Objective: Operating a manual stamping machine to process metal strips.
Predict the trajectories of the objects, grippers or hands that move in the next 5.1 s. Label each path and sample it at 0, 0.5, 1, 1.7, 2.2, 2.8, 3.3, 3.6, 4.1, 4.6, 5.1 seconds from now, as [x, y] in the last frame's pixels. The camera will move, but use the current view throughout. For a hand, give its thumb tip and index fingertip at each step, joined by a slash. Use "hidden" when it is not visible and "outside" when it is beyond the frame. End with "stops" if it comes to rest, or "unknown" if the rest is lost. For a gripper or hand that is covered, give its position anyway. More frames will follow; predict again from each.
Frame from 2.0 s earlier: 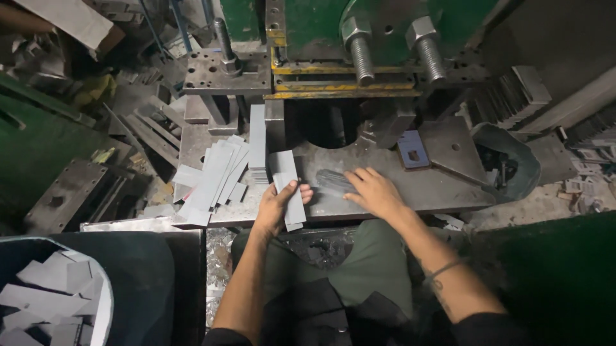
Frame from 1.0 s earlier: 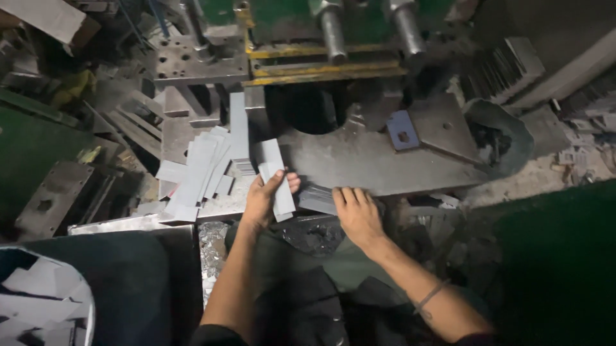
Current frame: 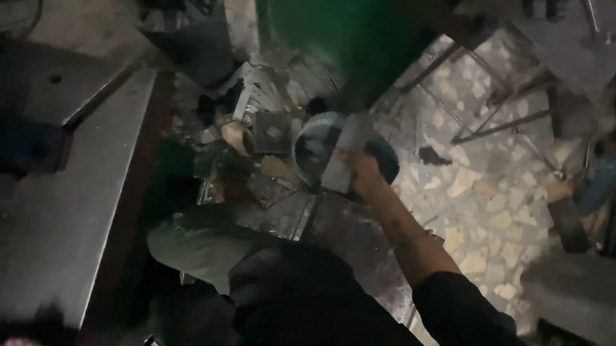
bunch of blank grey metal strips: hidden hidden hidden [87, 239] [72, 248] [51, 267] [12, 263] [8, 261] [5, 262] [11, 260] outside
stack of stamped metal strips: [346, 154] [360, 175] hidden hidden hidden hidden hidden hidden hidden hidden hidden
right hand: [342, 158]/[342, 153] [376, 177]/[380, 168] [354, 198]/[358, 194] [146, 219]/[152, 210] [119, 224]/[122, 220] [2, 133]/[12, 128] outside outside outside outside [39, 151]/[55, 141]

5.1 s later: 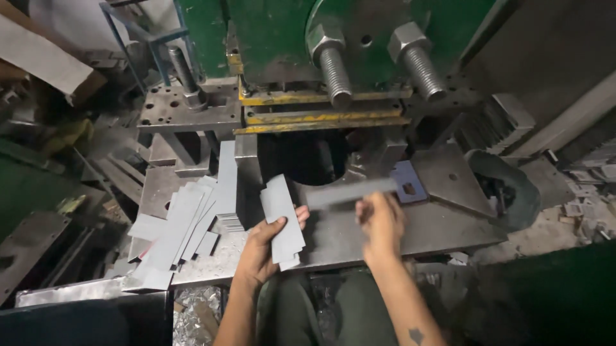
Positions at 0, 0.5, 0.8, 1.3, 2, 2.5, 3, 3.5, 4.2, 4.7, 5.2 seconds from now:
bunch of blank grey metal strips: [283, 222] [282, 216] [296, 226] [287, 224] [285, 222] [289, 223] [288, 217] [283, 202] stops
grey metal strip: [352, 193] [353, 224] [332, 232] [332, 232] [332, 232] [332, 232] [332, 232] [332, 232] hidden hidden hidden
grey metal strip: hidden hidden [309, 217] [325, 117] [323, 110] [323, 111] [331, 127] [340, 144] [341, 233] stops
grey metal strip: hidden hidden hidden hidden hidden hidden hidden hidden [295, 192] [333, 158] [322, 113]
left hand: [284, 221]/[290, 207] [286, 217]/[293, 207] [304, 231]/[306, 226] [294, 221]/[299, 216] [291, 219]/[299, 214] [289, 222]/[301, 211] [289, 215]/[298, 206] [287, 201]/[288, 189] [294, 201]/[292, 193] [285, 192]/[290, 188] [282, 191]/[289, 187]
right hand: [366, 196]/[374, 197] [361, 228]/[358, 227] [319, 220]/[319, 214] [336, 128]/[332, 128] [331, 118]/[330, 118] [331, 118]/[329, 117] [332, 117]/[332, 118] [346, 150]/[346, 153] [316, 201]/[319, 202] [338, 164]/[346, 167] [329, 119]/[339, 116]

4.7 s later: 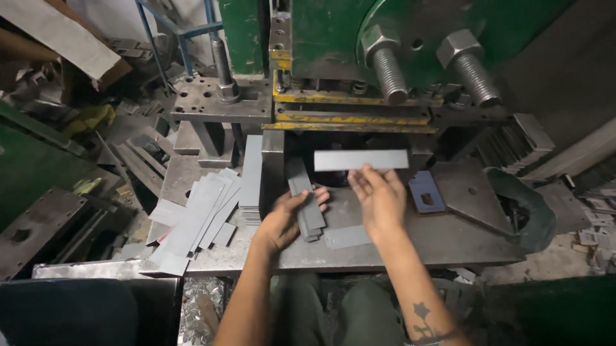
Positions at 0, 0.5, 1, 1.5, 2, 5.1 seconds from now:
grey metal strip: [361, 160] [351, 114] [354, 113] [357, 112] [359, 123] [383, 239]
right hand: [366, 165]/[374, 169] [359, 120]/[368, 119] [363, 116]/[371, 122] [364, 114]/[372, 122] [369, 131]/[376, 132] unknown

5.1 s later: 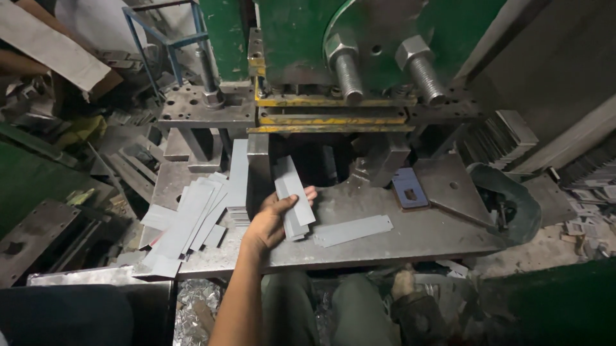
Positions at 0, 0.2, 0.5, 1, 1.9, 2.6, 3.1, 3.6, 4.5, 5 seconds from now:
bunch of blank grey metal strips: [293, 198] [292, 198] [292, 197] [292, 198] [294, 198] [262, 282] [258, 278] [299, 185] [292, 202] [293, 199]
dark blue cloth glove: hidden hidden hidden hidden hidden [347, 244] [283, 194] hidden hidden hidden
grey metal strip: hidden hidden hidden hidden hidden hidden hidden [305, 176] [306, 185] [342, 135]
left hand: [296, 197]/[296, 186] [296, 197]/[295, 186] [297, 196]/[295, 185] [293, 200]/[298, 188] [295, 199]/[301, 188] [265, 285]/[268, 264] [261, 282]/[264, 258] [303, 186]/[304, 173] [303, 195]/[297, 191] [295, 192]/[300, 183]

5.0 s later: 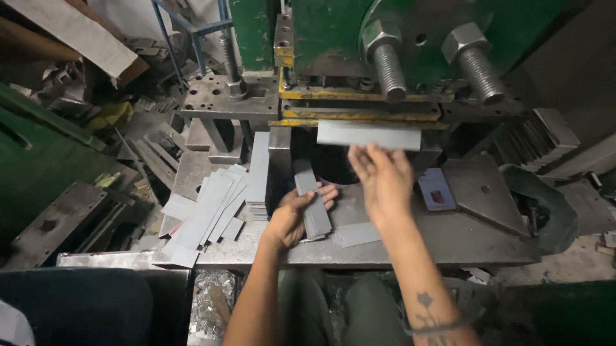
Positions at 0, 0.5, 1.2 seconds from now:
grey metal strip: [369, 136] [357, 112] [361, 111]
right hand: [370, 145]/[379, 148] [366, 117]/[367, 117] [370, 117]/[371, 117]

